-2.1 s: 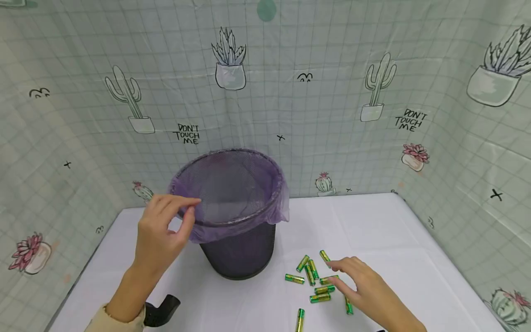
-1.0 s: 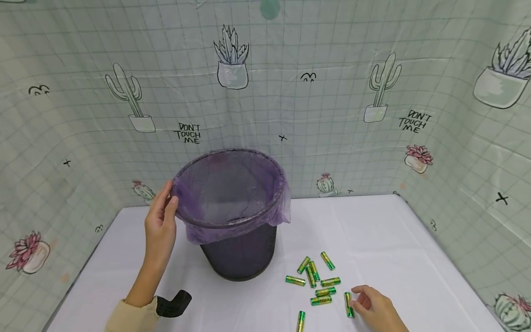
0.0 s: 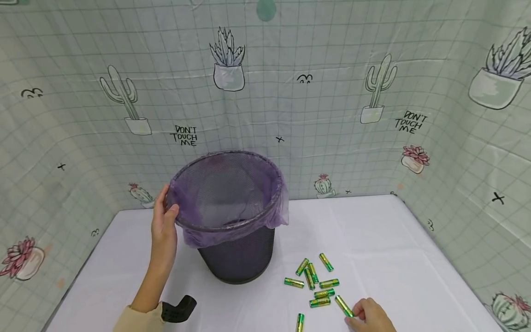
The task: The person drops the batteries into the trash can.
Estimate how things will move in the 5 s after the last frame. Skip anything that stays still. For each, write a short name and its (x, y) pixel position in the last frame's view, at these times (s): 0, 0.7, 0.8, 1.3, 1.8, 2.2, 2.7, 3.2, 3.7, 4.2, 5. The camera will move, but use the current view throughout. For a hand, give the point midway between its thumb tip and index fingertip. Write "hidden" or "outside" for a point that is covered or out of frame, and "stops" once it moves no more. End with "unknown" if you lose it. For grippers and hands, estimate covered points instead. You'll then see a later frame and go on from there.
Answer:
green and gold AA battery: (344, 301) (344, 295) (343, 290) (334, 260) (316, 238) (298, 218) (276, 200) hidden hidden hidden hidden

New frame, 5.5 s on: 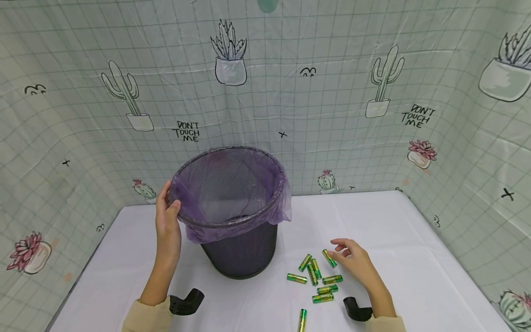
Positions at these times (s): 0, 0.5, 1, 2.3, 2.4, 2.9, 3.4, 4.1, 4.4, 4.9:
green and gold AA battery: (329, 258) (329, 258) (329, 257) (328, 250) (326, 248) (314, 231) (296, 212) (284, 202) (271, 200) hidden
right hand: (331, 245) (333, 253) (335, 259) (332, 254) (331, 252) (319, 237) (303, 220) (292, 208) (280, 205) (269, 203)

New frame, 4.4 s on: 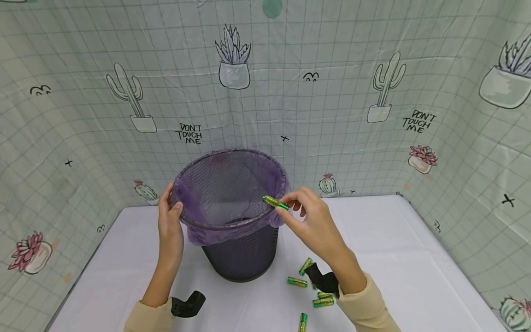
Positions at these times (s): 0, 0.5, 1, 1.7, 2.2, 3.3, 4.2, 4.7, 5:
right hand: (282, 208) (271, 206) (284, 214) (318, 246) (335, 263) (340, 279) (343, 283) (343, 280) (343, 274)

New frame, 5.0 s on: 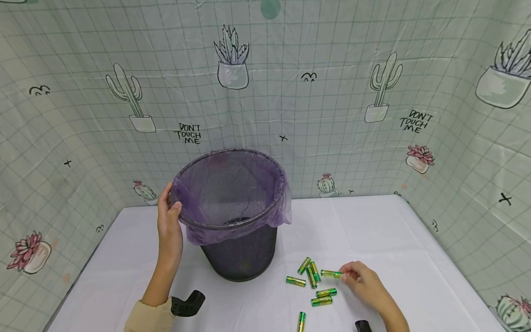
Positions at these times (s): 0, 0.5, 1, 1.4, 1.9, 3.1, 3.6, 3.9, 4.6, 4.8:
green and gold AA battery: (332, 274) (330, 249) (321, 228) (311, 214) (294, 204) hidden hidden hidden hidden hidden
right hand: (342, 273) (340, 249) (332, 229) (324, 217) (307, 206) (281, 205) (294, 219) (304, 234) (320, 263) (324, 268)

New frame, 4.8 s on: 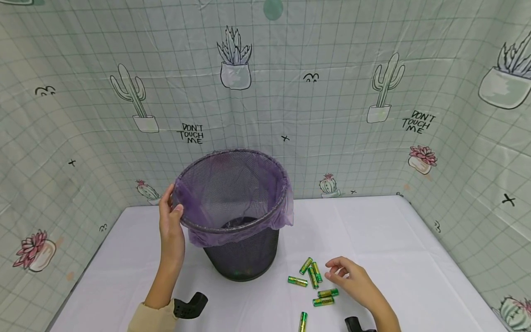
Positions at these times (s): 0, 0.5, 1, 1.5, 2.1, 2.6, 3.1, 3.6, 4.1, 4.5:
green and gold AA battery: (329, 293) (329, 293) (329, 294) (329, 296) (328, 292) (326, 276) (319, 261) (305, 238) (287, 219) (272, 216)
right hand: (326, 268) (332, 283) (337, 288) (337, 291) (337, 288) (334, 276) (327, 261) (314, 243) (299, 224) (284, 219)

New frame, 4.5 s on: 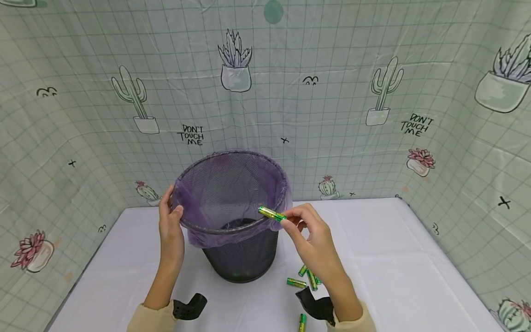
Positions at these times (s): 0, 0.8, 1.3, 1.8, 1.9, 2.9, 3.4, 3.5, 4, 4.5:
right hand: (283, 220) (271, 215) (284, 222) (304, 237) (308, 240) (317, 263) (319, 272) (319, 273) (318, 276) (318, 280)

